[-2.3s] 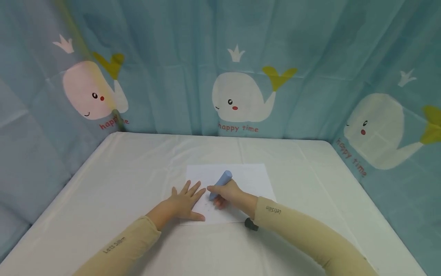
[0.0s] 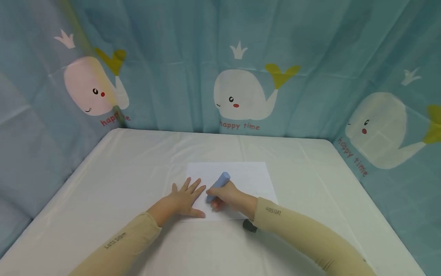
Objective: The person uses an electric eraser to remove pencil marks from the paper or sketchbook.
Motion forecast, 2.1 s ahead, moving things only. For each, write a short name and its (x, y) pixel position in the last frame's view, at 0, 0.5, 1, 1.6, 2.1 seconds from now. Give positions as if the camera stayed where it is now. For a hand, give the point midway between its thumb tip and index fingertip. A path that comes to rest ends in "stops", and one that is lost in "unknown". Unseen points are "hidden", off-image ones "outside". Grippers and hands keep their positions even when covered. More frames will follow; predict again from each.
light blue electric eraser: (218, 187) (219, 187) (219, 184) (252, 172) (295, 177)
right hand: (205, 193) (204, 194) (202, 193) (242, 173) (293, 173)

